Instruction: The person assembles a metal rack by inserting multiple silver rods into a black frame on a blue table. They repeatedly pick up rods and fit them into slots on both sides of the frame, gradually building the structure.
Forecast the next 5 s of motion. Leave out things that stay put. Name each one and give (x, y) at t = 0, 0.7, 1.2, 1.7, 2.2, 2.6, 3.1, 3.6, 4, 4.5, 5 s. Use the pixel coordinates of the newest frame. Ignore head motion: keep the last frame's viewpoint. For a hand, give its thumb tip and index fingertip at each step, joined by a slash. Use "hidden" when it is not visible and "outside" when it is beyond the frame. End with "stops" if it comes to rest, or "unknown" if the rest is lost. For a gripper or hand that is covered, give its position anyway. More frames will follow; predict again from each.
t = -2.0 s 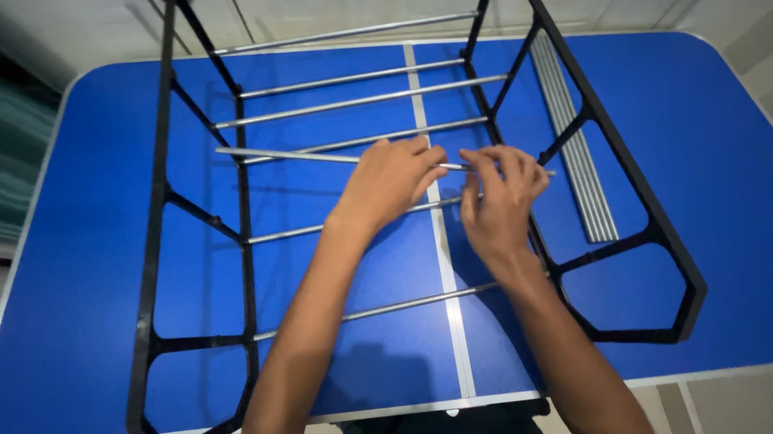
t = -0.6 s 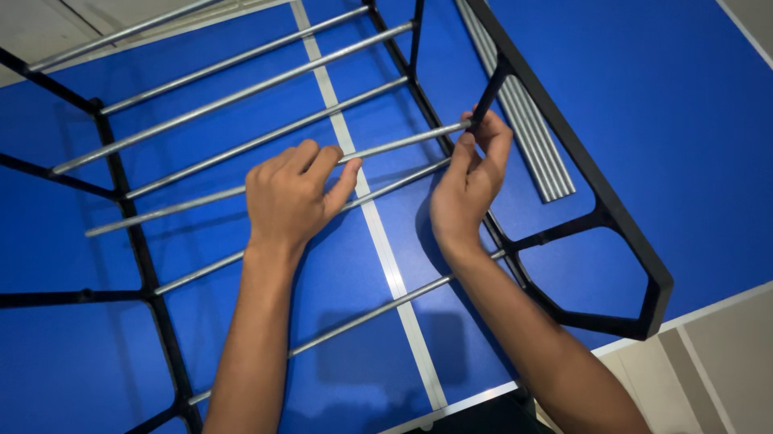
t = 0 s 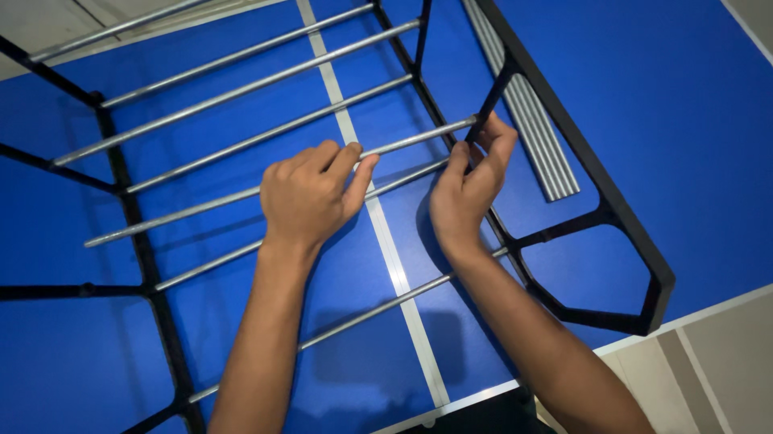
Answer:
black rack frame with silver rods: (308, 199) (308, 208) (308, 208) (312, 218) (294, 214) (298, 217) (298, 219) stops
silver metal rod: (287, 182) (302, 190) (285, 219) (296, 229) (281, 229) stops
left hand: (375, 154)/(356, 152) (359, 178)/(330, 156) (133, 344)/(120, 335) (63, 401)/(15, 380) (75, 393)/(6, 379) (89, 382)/(13, 373) (90, 383)/(12, 375) (91, 384)/(14, 374) (83, 387)/(14, 374) (74, 390)/(18, 372) (78, 386)/(22, 368)
right hand: (462, 143)/(481, 110) (409, 173)/(418, 155) (189, 301)/(162, 296) (75, 361)/(30, 345) (68, 360)/(42, 350) (59, 366)/(50, 353) (63, 365)/(56, 349) (57, 369)/(58, 351) (56, 368)/(57, 352) (58, 364)/(52, 352) (72, 359)/(60, 351)

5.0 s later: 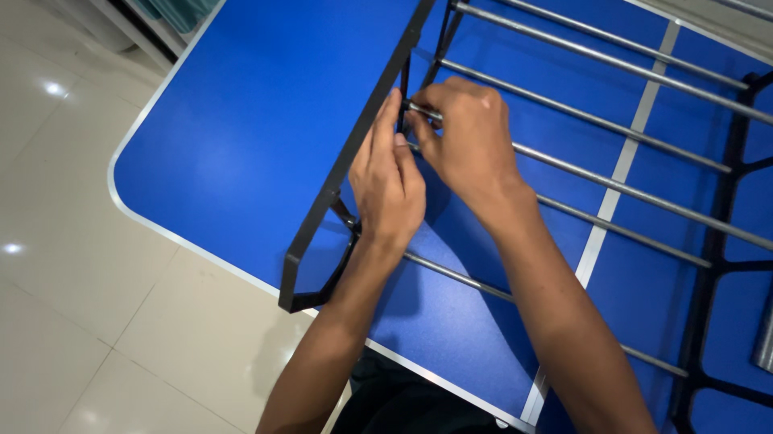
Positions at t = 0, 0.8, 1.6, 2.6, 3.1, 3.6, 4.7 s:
black rack frame with silver rods: (582, 175) (583, 160) (603, 145) (602, 71) stops
silver metal rod: (592, 177) (595, 154) (621, 135) (568, 77) stops
left hand: (398, 138)/(392, 91) (421, 149)/(414, 92) (452, 168)/(450, 113) outside outside outside outside
right hand: (414, 117)/(418, 104) (422, 103)/(416, 85) (465, 83)/(450, 65) outside outside outside outside

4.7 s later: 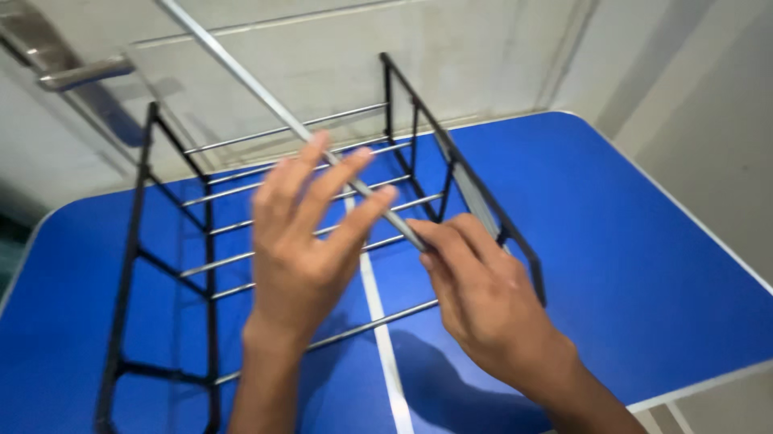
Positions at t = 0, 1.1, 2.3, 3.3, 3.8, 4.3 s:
black rack frame with silver rods: (320, 241) (320, 241) (287, 278) (276, 283) stops
silver metal rod: (308, 136) (230, 273) (279, 348) stops
left hand: (369, 214)/(389, 192) (205, 284)/(187, 272) outside outside/(138, 432) outside/(137, 433) outside
right hand: (425, 259)/(415, 225) (282, 275)/(269, 264) (265, 365)/(268, 354) (280, 360)/(273, 347) (280, 351)/(269, 342) (272, 357)/(265, 346)

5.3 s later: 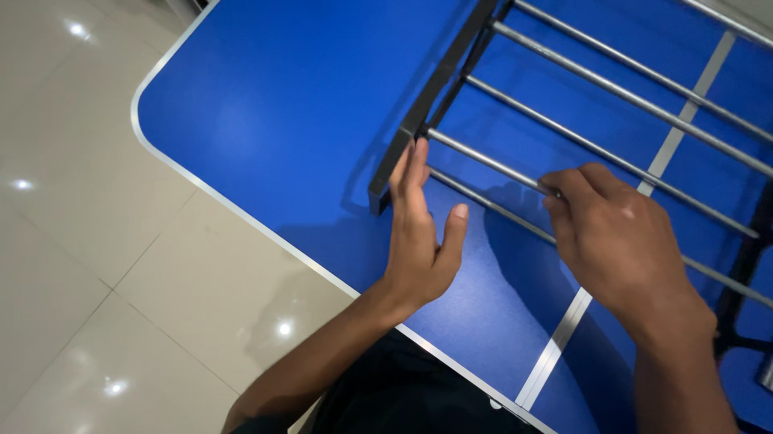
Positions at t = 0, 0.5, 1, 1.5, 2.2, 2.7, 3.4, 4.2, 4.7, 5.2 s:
black rack frame with silver rods: (626, 115) (706, 127) (706, 127) (720, 120) (716, 119) (706, 116) (708, 118) (715, 119) (723, 124) (707, 130)
silver metal rod: (598, 215) (658, 225) (635, 229) (650, 219) (646, 218) (645, 220) (641, 221) (639, 220) (651, 229) (669, 238)
left hand: (460, 205)/(416, 146) (663, 287)/(718, 267) outside outside outside outside outside outside outside outside
right hand: (551, 204)/(554, 187) outside outside outside outside outside outside outside outside outside

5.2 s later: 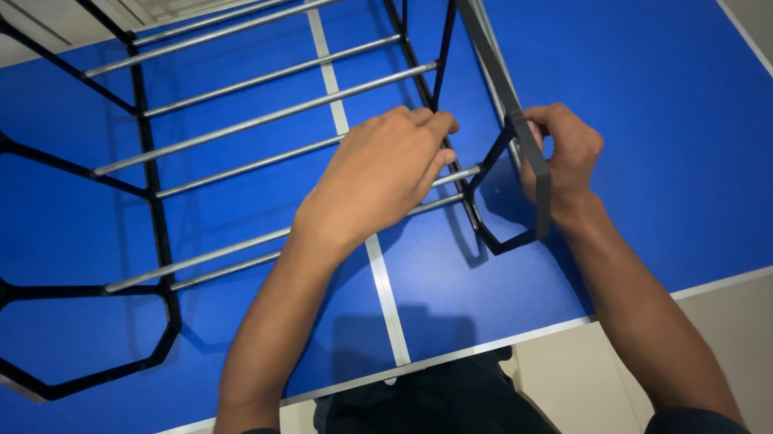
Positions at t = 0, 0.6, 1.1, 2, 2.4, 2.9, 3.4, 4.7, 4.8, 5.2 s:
black rack frame with silver rods: (272, 133) (275, 129) (275, 129) (275, 129) (275, 129) (301, 139) (317, 214) (254, 273) stops
silver metal rod: (296, 229) (298, 249) stops
silver metal rod: hidden hidden (521, 55) (462, 73) (228, 87) (209, 32) (210, 20) hidden hidden (149, 12)
left hand: (454, 156)/(449, 132) (448, 144)/(485, 118) (482, 142)/(498, 116) (340, 220)/(328, 151) (221, 209)/(203, 156) (225, 75)/(210, 40) (243, 106)/(230, 98) (192, 63)/(187, 43) (180, 54)/(175, 33) (152, 90)/(136, 37)
right hand: (527, 118)/(524, 117) (541, 119)/(550, 105) (542, 124)/(550, 109) (484, 266)/(497, 194) (324, 222)/(298, 173) (227, 62)/(216, 33) (211, 29)/(200, 30) outside/(176, 25) outside/(190, 13) (154, 11)/(147, 11)

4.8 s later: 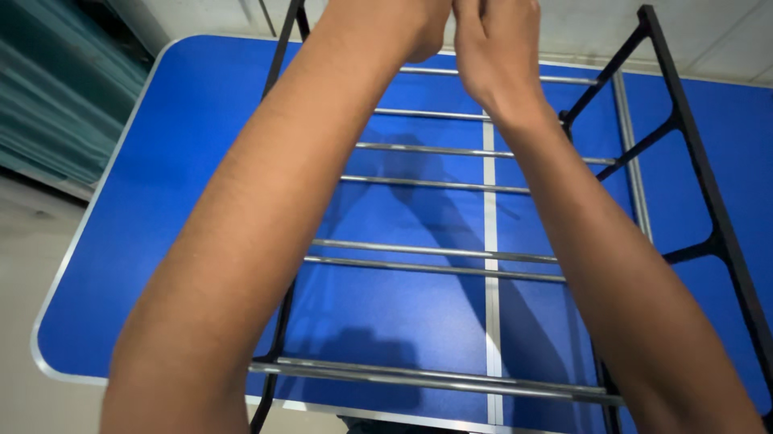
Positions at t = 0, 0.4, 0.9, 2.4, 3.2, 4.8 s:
black rack frame with silver rods: (465, 241) (465, 241) (465, 241) (457, 227) (433, 205) (449, 215)
silver metal rod: hidden (443, 2) (411, 16) (486, 19) (459, 21) (434, 21)
left hand: (429, 42)/(429, 25) (406, 61)/(416, 18) (377, 56)/(371, 21) (316, 76)/outside (310, 65)/outside (311, 73)/(288, 1)
right hand: outside/(466, 13) (450, 3)/(439, 1) (414, 20)/(414, 17) (444, 13)/outside (439, 36)/(385, 12) (396, 23)/(373, 14)

